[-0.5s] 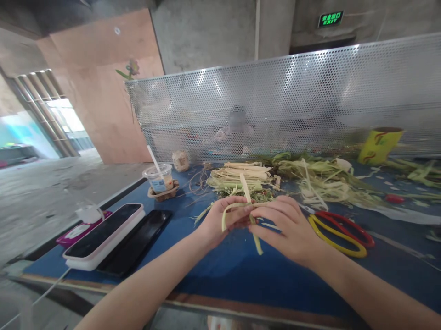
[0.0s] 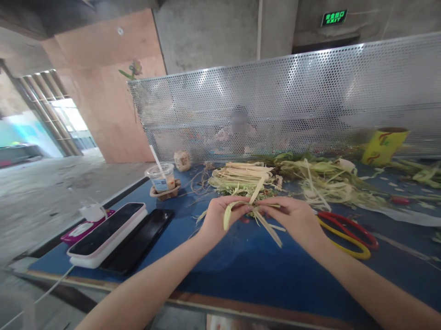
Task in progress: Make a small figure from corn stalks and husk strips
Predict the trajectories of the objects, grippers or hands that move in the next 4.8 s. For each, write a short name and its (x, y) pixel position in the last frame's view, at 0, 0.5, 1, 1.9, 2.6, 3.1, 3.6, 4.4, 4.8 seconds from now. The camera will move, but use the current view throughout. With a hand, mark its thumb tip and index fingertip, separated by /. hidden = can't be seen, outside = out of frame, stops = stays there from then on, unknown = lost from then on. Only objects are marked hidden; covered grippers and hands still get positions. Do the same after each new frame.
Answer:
pale green corn husk figure: (252, 207) (251, 210) (260, 216) (261, 215) (258, 215) (257, 214) (259, 215) (263, 232) (263, 222)
left hand: (256, 209)/(256, 202) (252, 210)/(251, 206) (267, 222)/(268, 219) (268, 224)/(266, 225) (258, 210)/(258, 214) (263, 219)/(264, 225) (257, 207)/(267, 229) (273, 235)/(273, 250) (266, 225)/(266, 239)
right hand: (262, 207)/(256, 205) (266, 221)/(251, 219) (258, 216)/(272, 226) (260, 210)/(269, 210) (270, 211)/(265, 213) (266, 216)/(251, 214) (266, 217)/(256, 219) (265, 232)/(246, 237) (277, 232)/(255, 229)

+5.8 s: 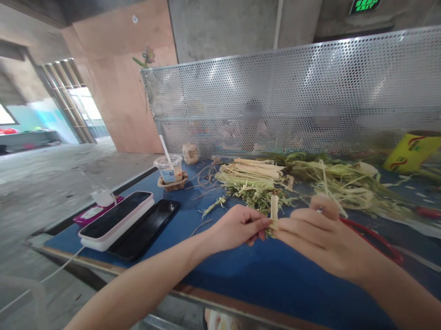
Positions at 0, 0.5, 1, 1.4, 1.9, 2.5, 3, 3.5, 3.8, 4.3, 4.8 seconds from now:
pale green corn husk figure: (274, 223) (273, 223) (272, 221) (267, 221) (268, 222) (267, 223) (265, 227) (258, 243) (258, 248) (266, 253) (265, 256)
left hand: (275, 219)/(264, 240) (273, 221)/(263, 241) (268, 226)/(264, 244) (269, 217)/(263, 235) (268, 220)/(263, 239) (266, 222)/(266, 239) (266, 224)/(262, 241) (263, 231)/(258, 245) (262, 235)/(259, 248) (269, 239)/(262, 247) (264, 240)/(263, 249)
right hand: (295, 236)/(275, 241) (286, 235)/(273, 235) (277, 233)/(274, 243) (279, 231)/(268, 234) (276, 233)/(275, 242) (273, 226)/(274, 238) (271, 232)/(276, 251) (271, 240)/(277, 253) (271, 244)/(272, 255) (277, 237)/(270, 250) (274, 245)/(268, 260)

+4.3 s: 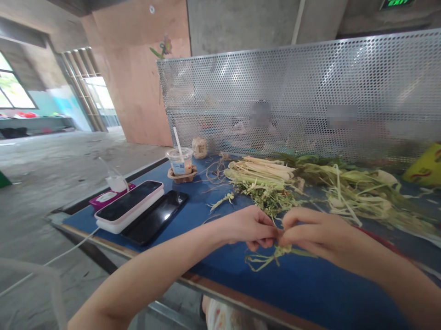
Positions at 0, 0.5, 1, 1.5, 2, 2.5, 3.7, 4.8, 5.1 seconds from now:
pale green corn husk figure: (278, 251) (276, 254) (276, 251) (274, 247) (272, 246) (275, 227) (275, 218) (278, 209) (285, 205)
left hand: (281, 238)/(273, 245) (275, 238)/(274, 247) (274, 237)/(274, 246) (272, 235)/(274, 244) (271, 231)/(271, 241) (279, 217)/(273, 231) (275, 210)/(263, 222) (289, 220)/(279, 210) (278, 199)/(269, 214)
right hand: (290, 236)/(282, 249) (287, 244)/(279, 258) (284, 243)/(283, 253) (280, 240)/(282, 245) (277, 244)/(281, 247) (279, 228)/(280, 230) (300, 260)/(266, 256) (286, 220)/(282, 221) (293, 216)/(294, 222)

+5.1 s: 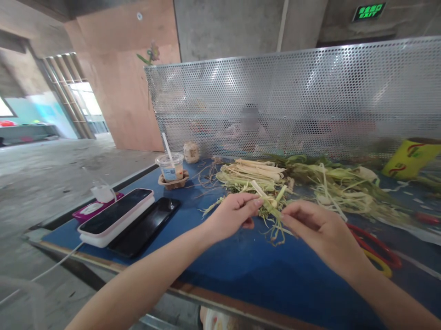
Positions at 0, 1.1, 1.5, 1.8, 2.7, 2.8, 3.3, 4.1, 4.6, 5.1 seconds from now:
pale green corn husk figure: (273, 207) (272, 212) (271, 211) (271, 225) (277, 202) (276, 204) (278, 209) (283, 216) (282, 218) (276, 218)
left hand: (266, 201)/(258, 217) (270, 199)/(274, 201) (263, 194)/(265, 189) (268, 201)/(255, 171) (272, 213)/(266, 216) (267, 213)/(265, 217) (273, 232)/(268, 234) (271, 220)/(266, 227) (270, 216)/(265, 223) (263, 207)/(270, 209)
right hand: (281, 218)/(283, 223) (277, 202)/(277, 216) (280, 201)/(274, 206) (272, 227)/(268, 229) (273, 211)/(273, 208) (271, 215)/(271, 210) (269, 215)/(271, 216) (273, 212)/(276, 218) (271, 220)/(274, 221) (277, 214)/(278, 226)

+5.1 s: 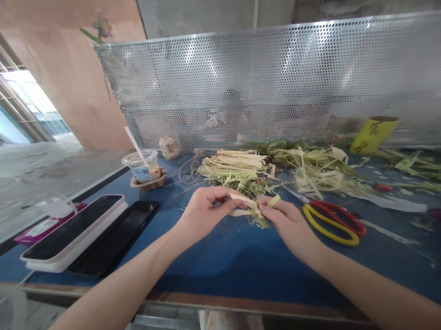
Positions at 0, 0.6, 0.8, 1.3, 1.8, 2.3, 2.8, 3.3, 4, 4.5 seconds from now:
pale green corn husk figure: (256, 210) (250, 220) (248, 220) (245, 223) (256, 213) (254, 207) (259, 207) (252, 202) (244, 207) (242, 204)
left hand: (242, 200)/(249, 201) (242, 194)/(242, 206) (240, 192)/(239, 205) (242, 193)/(240, 206) (249, 209)/(249, 210) (247, 205)/(246, 194) (257, 229)/(256, 210) (260, 214)/(255, 199) (257, 207)/(249, 212) (243, 188)/(249, 219)
right hand: (256, 206)/(258, 217) (249, 220)/(257, 225) (246, 222)/(253, 228) (243, 220)/(244, 234) (250, 209)/(253, 219) (254, 204)/(250, 211) (252, 205)/(255, 211) (261, 194)/(244, 192) (264, 199)/(244, 197) (256, 206)/(240, 197)

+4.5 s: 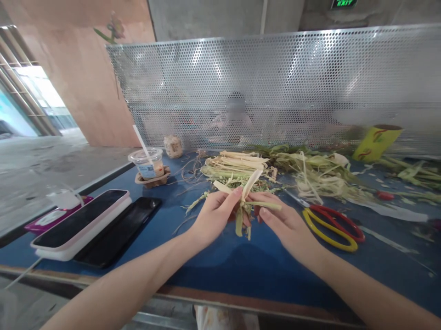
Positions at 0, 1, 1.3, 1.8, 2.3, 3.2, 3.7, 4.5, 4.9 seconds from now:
pale green corn husk figure: (243, 204) (254, 211) (258, 219) (255, 219) (258, 208) (260, 211) (259, 210) (257, 203) (255, 207)
left hand: (244, 189)/(250, 219) (261, 227)/(253, 223) (259, 227)/(251, 232) (259, 236)/(246, 238) (254, 213)/(244, 217) (257, 214)/(243, 185) (256, 214)/(256, 200) (245, 199)/(253, 205) (259, 214)/(256, 203)
right hand: (257, 207)/(241, 197) (273, 187)/(264, 194) (267, 212)/(254, 208) (256, 220)/(257, 224) (259, 213)/(257, 207) (258, 219)/(261, 209) (253, 217)/(262, 210) (257, 206)/(260, 206) (259, 201)/(253, 208)

